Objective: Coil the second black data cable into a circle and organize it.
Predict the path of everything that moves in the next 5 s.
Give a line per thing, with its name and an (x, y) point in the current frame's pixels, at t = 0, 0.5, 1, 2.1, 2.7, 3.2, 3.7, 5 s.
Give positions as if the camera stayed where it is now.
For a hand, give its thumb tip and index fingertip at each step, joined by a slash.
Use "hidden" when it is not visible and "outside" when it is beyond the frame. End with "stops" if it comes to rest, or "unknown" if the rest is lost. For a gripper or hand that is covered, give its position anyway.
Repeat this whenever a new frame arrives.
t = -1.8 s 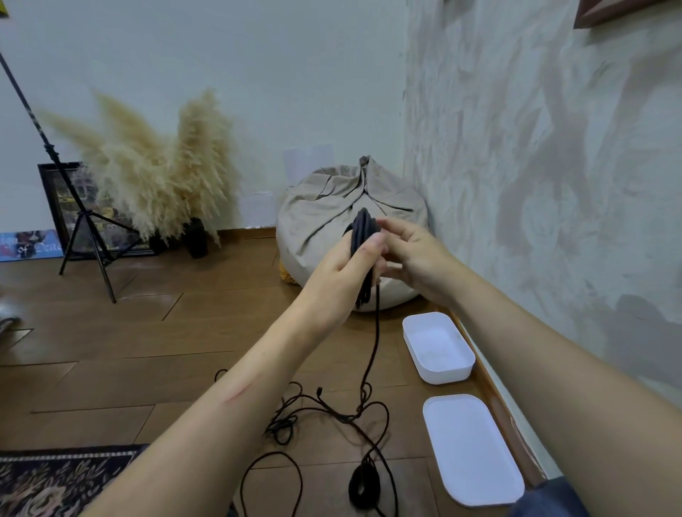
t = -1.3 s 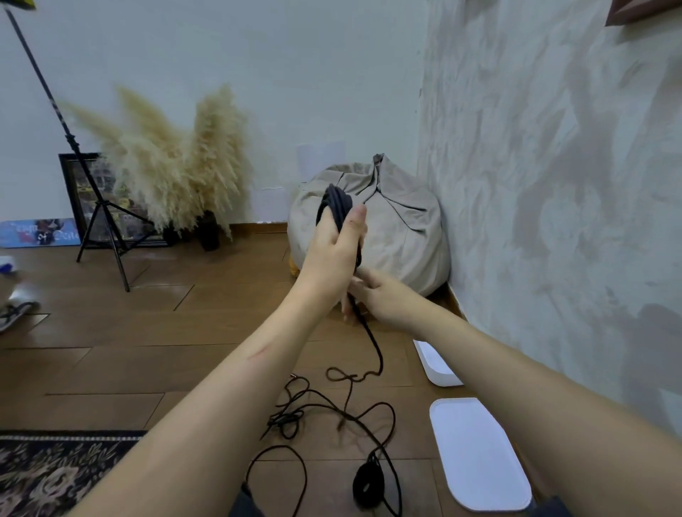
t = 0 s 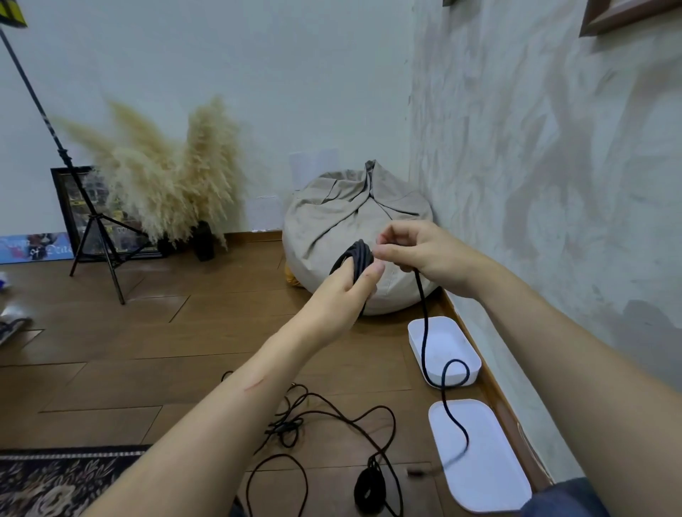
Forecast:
thick black data cable: (358, 267) (362, 268) (372, 271) (307, 226) (299, 251) (347, 292) (338, 290) (315, 286)
left hand: (380, 260)/(378, 279) (370, 243)/(380, 271) (385, 251)/(391, 278) (335, 212)/(316, 211) (331, 242)/(312, 248) (367, 265)/(377, 274) (366, 285)/(359, 294) (338, 284)/(321, 300)
right hand: (374, 252)/(377, 254) (374, 227)/(377, 231) (382, 230)/(382, 232) (327, 314)/(324, 319) (353, 308)/(339, 306) (360, 286)/(372, 279) (372, 284)/(361, 277) (386, 295)/(369, 251)

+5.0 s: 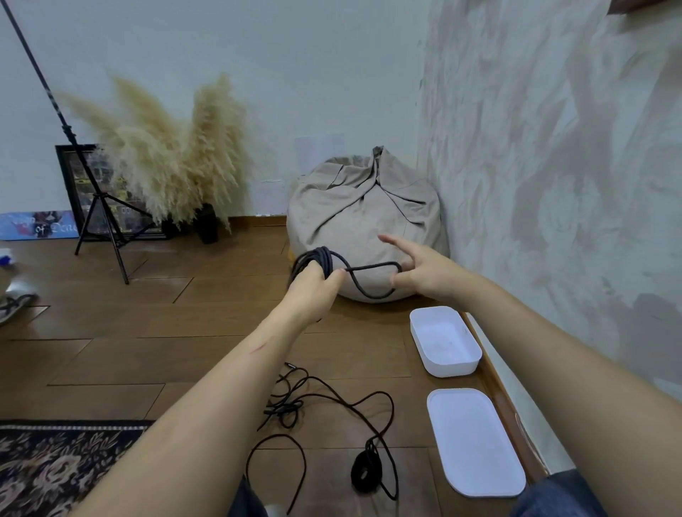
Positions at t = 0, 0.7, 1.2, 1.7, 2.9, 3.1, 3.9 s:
thick black data cable: (320, 269) (323, 278) (334, 292) (344, 280) (321, 275) (351, 281) (339, 220)
left hand: (343, 268)/(325, 283) (341, 271)/(330, 288) (349, 281)/(350, 296) (360, 273)/(354, 287) (340, 250)/(337, 284) (373, 261)/(365, 282) (352, 183)/(356, 204)
right hand: (391, 280)/(376, 236) (384, 262)/(389, 275) (383, 257)/(370, 264) (383, 263)/(375, 254) (406, 299)/(399, 286) (381, 252)/(369, 241) (349, 275)/(335, 274)

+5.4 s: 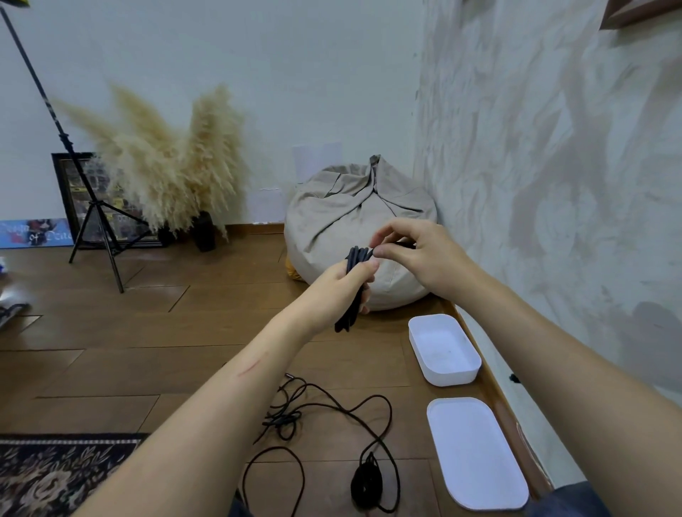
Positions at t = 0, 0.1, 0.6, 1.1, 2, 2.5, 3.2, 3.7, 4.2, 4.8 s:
thick black data cable: (354, 288) (353, 288) (359, 284) (363, 275) (356, 246) (276, 239) (322, 279) (338, 289) (342, 288) (354, 290)
left hand: (377, 259)/(376, 280) (376, 259)/(376, 282) (368, 254)/(380, 283) (380, 237)/(385, 266) (373, 212)/(381, 236) (305, 216)/(290, 227) (344, 252)/(335, 281) (373, 278)/(373, 281) (371, 286)/(369, 280) (376, 303)/(370, 296)
right hand: (375, 248)/(373, 247) (373, 248)/(373, 246) (364, 242)/(360, 238) (381, 231)/(370, 229) (364, 265)/(358, 269) (324, 322)/(311, 316) (348, 300)/(334, 294) (359, 276)/(347, 276) (360, 281)/(341, 232) (370, 293)/(346, 261)

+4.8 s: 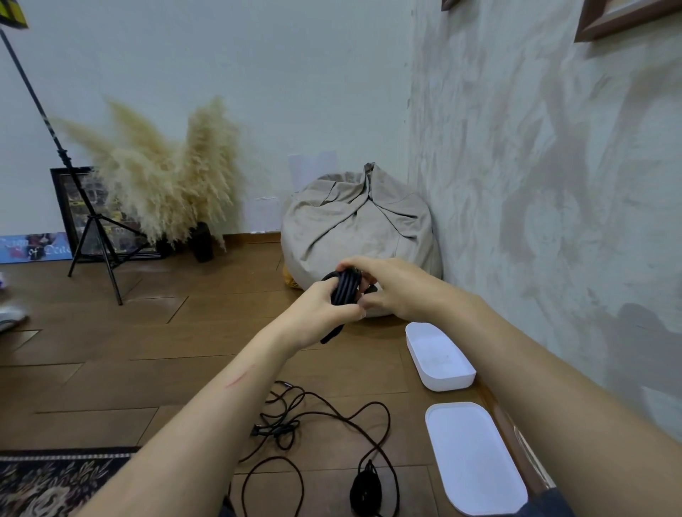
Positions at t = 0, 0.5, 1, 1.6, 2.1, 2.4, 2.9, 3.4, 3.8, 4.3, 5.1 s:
thick black data cable: (344, 298) (343, 299) (346, 301) (355, 287) (345, 279) (336, 281) (337, 283) (333, 280) (352, 286) (349, 286) (346, 287)
left hand: (365, 311)/(360, 304) (366, 310)/(360, 298) (366, 313)/(361, 307) (374, 297)/(363, 294) (365, 280)/(360, 282) (350, 266)/(349, 270) (347, 262)/(345, 271) (342, 257)/(345, 265) (348, 290)/(359, 271) (344, 280)/(339, 276) (327, 269)/(328, 276)
right hand: (360, 302)/(336, 270) (355, 303)/(336, 273) (360, 308)/(334, 277) (367, 292)/(346, 267) (357, 280)/(348, 246) (348, 270)/(354, 261) (351, 276)/(352, 283) (340, 257)/(332, 272) (342, 267)/(344, 270) (332, 275)/(341, 270) (346, 269)/(345, 278)

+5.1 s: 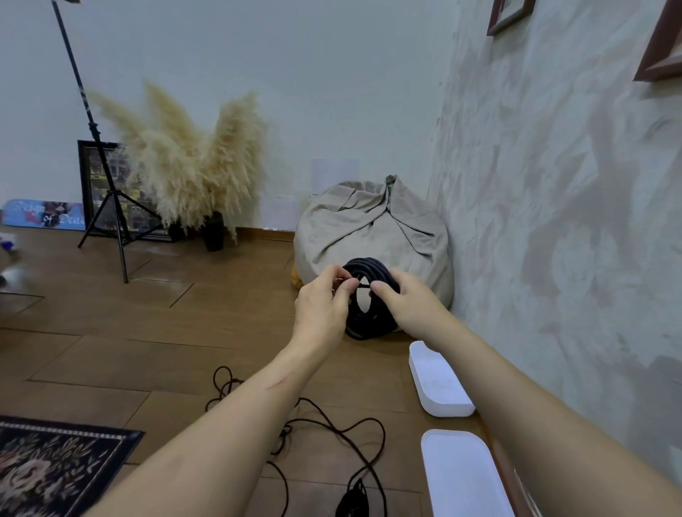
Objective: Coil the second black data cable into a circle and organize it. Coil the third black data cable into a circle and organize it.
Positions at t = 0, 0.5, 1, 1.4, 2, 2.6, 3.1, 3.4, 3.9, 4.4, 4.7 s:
thick black data cable: (369, 297) (368, 302) (374, 308) (372, 326) (355, 352) (328, 450) (322, 510) outside outside outside outside
thin black data cable: (305, 424) (305, 424) (305, 424) (305, 424) (305, 424) (305, 424) (305, 424) (305, 424) (305, 424) (305, 424) (271, 373)
left hand: (352, 276)/(352, 284) (359, 285)/(359, 280) (368, 290)/(364, 291) (355, 298)/(357, 302) (328, 316)/(332, 322) (317, 439)/(310, 422) (312, 516)/(305, 475) outside/(320, 492) outside/(321, 507) (302, 466)/(297, 455) (303, 431)/(306, 413)
right hand: (371, 279)/(368, 288) (359, 293)/(364, 281) (378, 294)/(380, 267) (381, 319)/(379, 292) (365, 344)/(363, 318) (338, 445)/(339, 422) (333, 508)/(337, 487) outside/(362, 497) outside (348, 490)/(358, 485) (331, 434)/(333, 417)

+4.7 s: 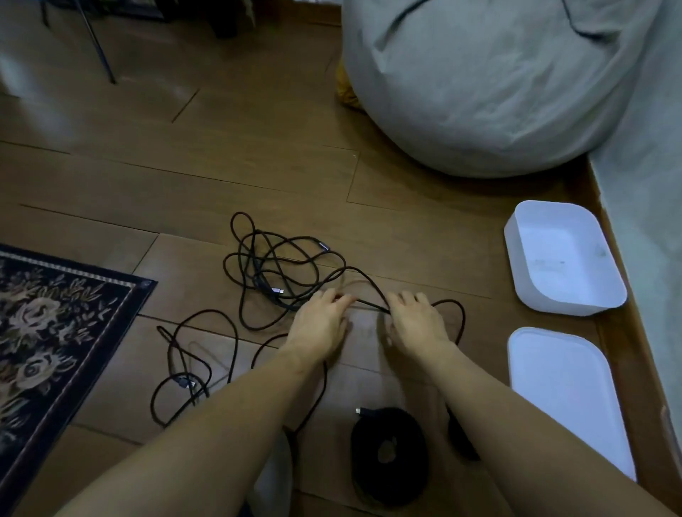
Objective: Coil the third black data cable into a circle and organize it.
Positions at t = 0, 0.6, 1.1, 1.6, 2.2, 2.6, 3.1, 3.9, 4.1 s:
thin black data cable: (293, 275) (306, 275) (341, 260) (390, 253) (431, 272) (416, 316) (391, 338) (403, 342) (422, 372)
left hand: (349, 314)/(355, 291) (339, 293)/(338, 283) (331, 196)/(323, 195) outside/(501, 0) outside/(508, 26) outside outside/(639, 16) outside outside
right hand: (388, 324)/(391, 301) (409, 276)/(417, 274) (457, 161)/(472, 162) outside/(598, 8) outside outside outside outside unknown

